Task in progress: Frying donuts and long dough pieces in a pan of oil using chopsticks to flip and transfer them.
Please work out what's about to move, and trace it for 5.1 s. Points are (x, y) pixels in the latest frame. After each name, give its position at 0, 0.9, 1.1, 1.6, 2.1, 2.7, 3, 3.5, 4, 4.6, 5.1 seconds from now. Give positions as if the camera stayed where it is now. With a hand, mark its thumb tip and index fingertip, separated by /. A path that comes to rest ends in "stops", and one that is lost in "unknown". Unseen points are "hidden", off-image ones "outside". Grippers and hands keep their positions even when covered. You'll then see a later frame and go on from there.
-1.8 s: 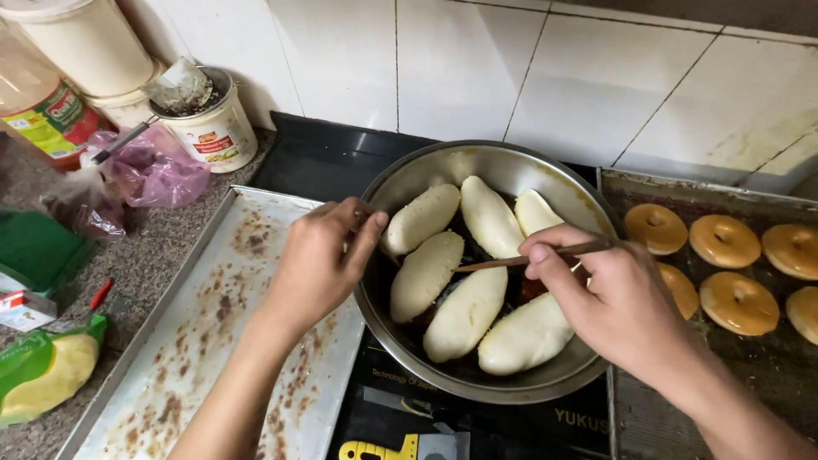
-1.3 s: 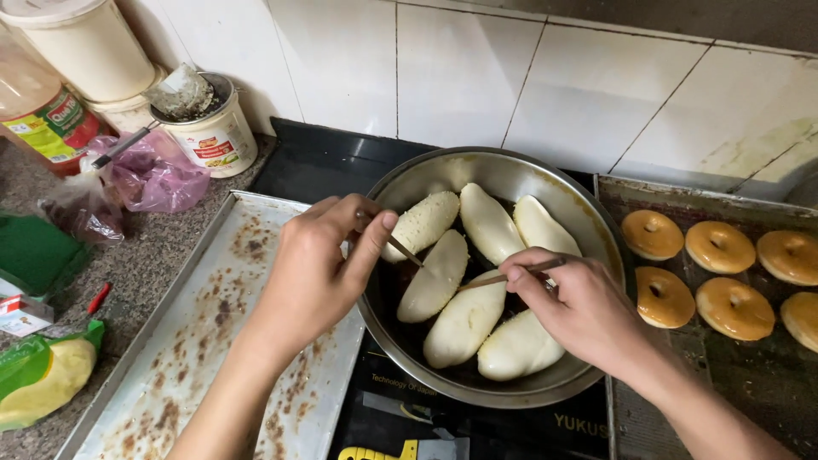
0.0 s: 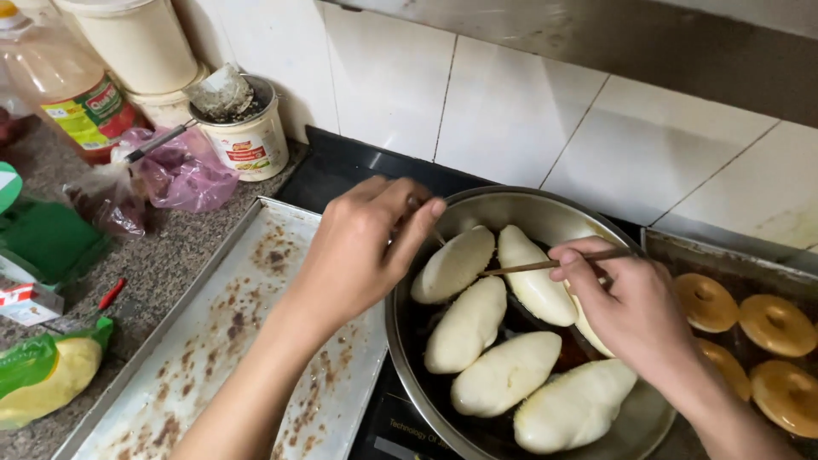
wooden chopstick: (428, 222) hidden hidden hidden hidden hidden (486, 229) (516, 236) (491, 240) (476, 228) (468, 225)
wooden chopstick: (556, 263) (549, 260) (547, 260) (548, 260) (546, 262) (576, 272) (663, 270) (683, 301) (666, 305) (647, 300) (669, 300)
left hand: (439, 209)/(420, 221) (491, 160)/(461, 177) (493, 161)/(462, 177) (497, 165)/(465, 181) (485, 163)/(457, 179) (516, 253)/(484, 255) (511, 241)/(476, 252) (516, 219)/(498, 239) (480, 217)/(476, 236) (457, 198)/(453, 230) (454, 189)/(447, 222)
right hand: (567, 254)/(553, 260) (558, 252)/(544, 256) (558, 252)/(544, 256) (555, 253)/(543, 256) (551, 255)/(541, 259) (581, 270)/(560, 285) (681, 280)/(656, 278) (705, 306)/(681, 297) (682, 306)/(657, 299) (664, 302)/(637, 297) (692, 306)/(657, 305)

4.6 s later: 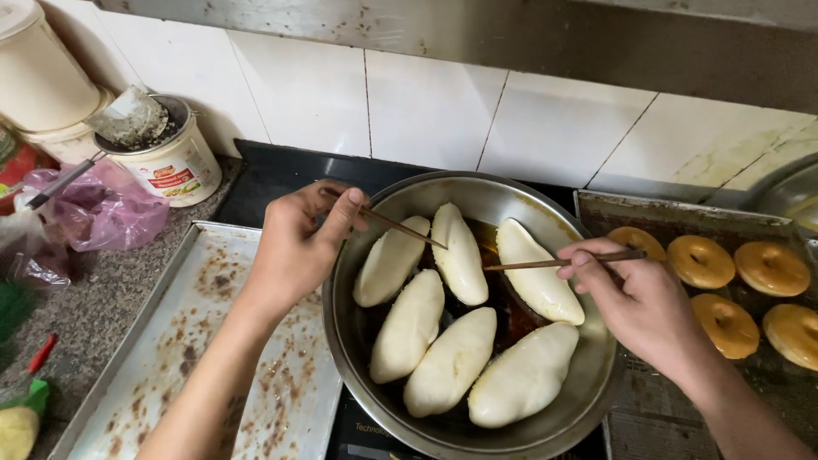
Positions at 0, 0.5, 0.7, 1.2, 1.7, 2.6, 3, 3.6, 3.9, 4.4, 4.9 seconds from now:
wooden chopstick: (387, 221) (378, 219) (391, 219) (425, 223) (496, 218) (622, 202) (617, 213) (604, 215) (607, 222) (618, 193) (499, 304)
wooden chopstick: (565, 262) (583, 259) (589, 256) (573, 261) (652, 298) (625, 304) (628, 303) (628, 303) (635, 305) (658, 303) (666, 382)
long oval dough piece: (459, 253) (460, 253) (459, 255) (486, 256) (524, 271) stops
left hand: (360, 194)/(365, 226) (356, 186)/(358, 219) (371, 194)/(369, 228) (405, 196)/(407, 221) (492, 199)/(478, 218) (691, 136)/(654, 145) (703, 135)/(680, 143) (694, 150)/(661, 153) (698, 155)/(650, 168) (677, 146)/(613, 172) (500, 283)/(480, 296)
right hand: (578, 261)/(558, 260) (601, 261)/(574, 265) (606, 262)/(584, 260) (587, 257)/(566, 262) (672, 311)/(643, 292) (639, 309)/(613, 301) (638, 309)/(614, 301) (642, 311)/(620, 300) (653, 314)/(626, 300) (677, 315)/(651, 297) (694, 397)/(655, 377)

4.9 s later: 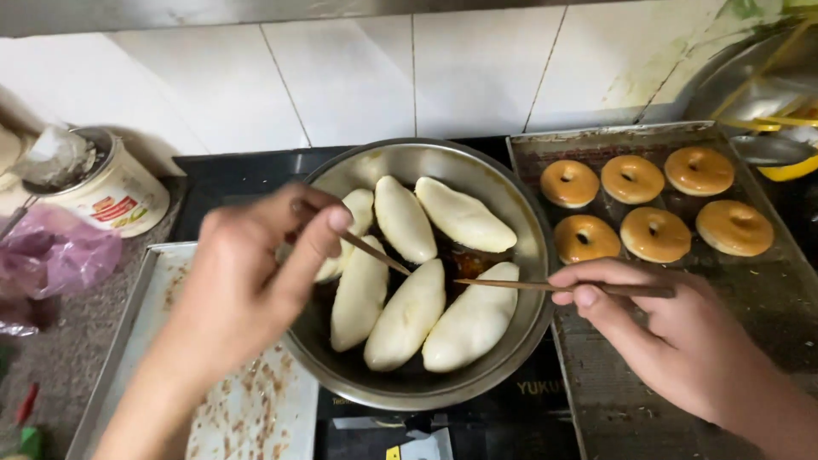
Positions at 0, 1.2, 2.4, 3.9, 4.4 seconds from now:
wooden chopstick: (358, 243) (356, 278) (454, 219) (319, 411) (304, 413)
wooden chopstick: (562, 286) (493, 289) stops
long oval dough piece: (405, 316) (394, 319) (392, 330) (388, 323) (385, 323)
left hand: (347, 222)/(346, 240) (357, 264)/(335, 281) (470, 224)/(428, 234) (324, 416)/(309, 416) (288, 414)/(291, 416)
right hand: (582, 293)/(557, 285) (500, 290)/(490, 307) (493, 287)/(484, 299) (499, 290)/(490, 310) (497, 296)/(495, 318)

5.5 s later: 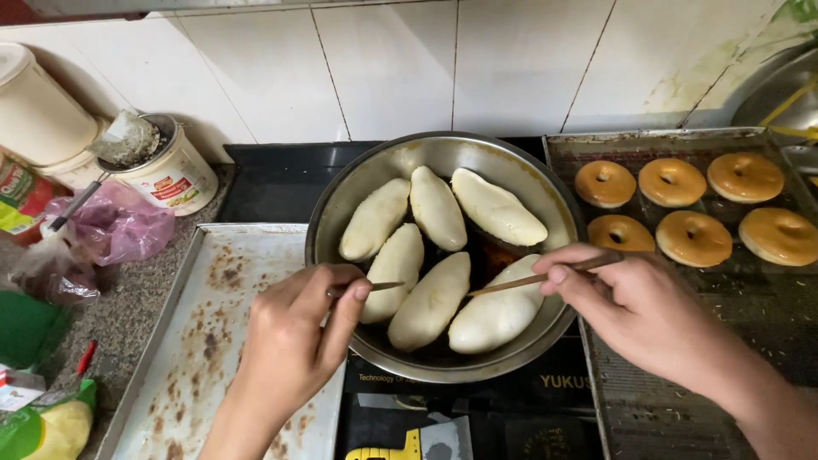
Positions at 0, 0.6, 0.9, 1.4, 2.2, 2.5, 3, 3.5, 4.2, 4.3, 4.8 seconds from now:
wooden chopstick: (371, 289) (359, 249) (356, 202) (426, 247) (551, 225) (600, 218) (596, 202) (493, 233) (480, 258) (486, 267) (469, 285)
wooden chopstick: (543, 276) (663, 271) (656, 272) (638, 300) (607, 270) (615, 266) (614, 269) (647, 296) (632, 269) (620, 272) (625, 275)
left hand: (359, 287)/(354, 282) (344, 243)/(342, 242) (344, 207)/(338, 205) (410, 242)/(413, 241) (585, 238)/(548, 243) (621, 229)/(572, 235) (617, 215)/(566, 236) (510, 235)/(472, 251) (486, 246)/(468, 252) (485, 257)/(475, 257) (465, 274)/(461, 273)
right hand: (556, 278)/(543, 297) (687, 273)/(653, 264) (684, 277)/(651, 270) (665, 304)/(628, 293) (619, 271)/(594, 268) (614, 268)/(593, 282) (620, 271)/(596, 281) (670, 290)/(644, 288) (655, 267)/(625, 267) (641, 271)/(614, 269) (649, 271)/(622, 275)

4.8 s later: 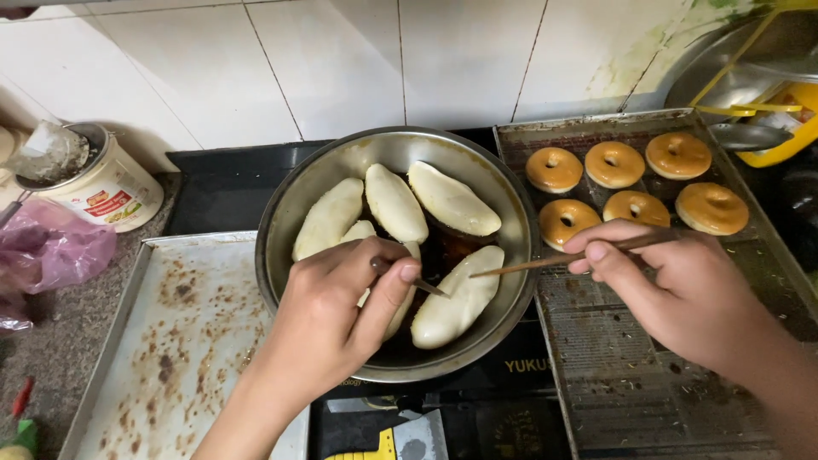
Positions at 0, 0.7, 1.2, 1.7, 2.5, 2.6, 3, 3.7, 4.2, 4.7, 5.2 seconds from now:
wooden chopstick: (415, 281) (391, 305) (444, 273) (424, 265) (414, 280) (412, 282) (396, 314) (364, 303) (396, 300) (347, 278) (366, 171)
wooden chopstick: (573, 257) (569, 254) (569, 257) (571, 258) (565, 252) (565, 253) (570, 251) (585, 242) (563, 247) (566, 247) (518, 198)
large oval dough piece: (458, 296) (453, 298) (463, 293) (456, 297) (453, 302) (452, 304) (451, 307) (448, 311) (452, 305) (459, 294) (458, 295)
left hand: (409, 270)/(408, 269) (403, 296)/(388, 301) (470, 278)/(432, 293) (450, 267)/(419, 281) (427, 267)/(408, 274) (418, 265)/(398, 275) (395, 295)/(388, 302) (358, 288)/(356, 294) (398, 295)/(393, 296) (336, 273)/(338, 268) (364, 170)/(364, 167)
right hand: (594, 251)/(570, 257) (589, 248)/(568, 258) (586, 249)/(565, 253) (590, 250)/(566, 257) (585, 244)/(564, 249) (587, 245)/(566, 249) (591, 241)/(571, 250) (602, 233)/(581, 253) (581, 238)/(563, 245) (589, 239)/(568, 243) (533, 207)/(517, 194)

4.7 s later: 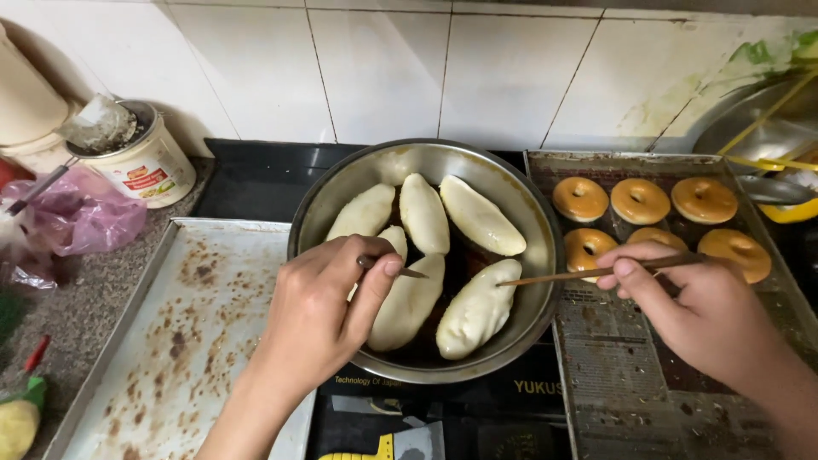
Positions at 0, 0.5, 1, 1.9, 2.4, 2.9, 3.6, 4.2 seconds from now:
wooden chopstick: (399, 270) (427, 173) (497, 144) (452, 128) (354, 178) (312, 202) (251, 187) (275, 215)
wooden chopstick: (598, 272) (555, 219) (537, 219) (558, 208) (535, 215) (501, 215) (437, 197) (420, 194)
long oval dough piece: (362, 215) (362, 215) (362, 215) (362, 215) (362, 215) (362, 215) (341, 222) (345, 217)
left hand: (391, 263)/(389, 260) (427, 172)/(423, 170) (522, 110)/(494, 130) (461, 102)/(442, 122) (347, 171)/(350, 175) (309, 197)/(309, 200) (264, 181)/(272, 184) (267, 201)/(267, 227)
right hand: (623, 266)/(600, 268) (569, 230)/(553, 216) (545, 218)/(533, 215) (569, 213)/(554, 204) (545, 225)/(530, 213) (511, 224)/(495, 211) (457, 195)/(439, 192) (430, 185)/(422, 194)

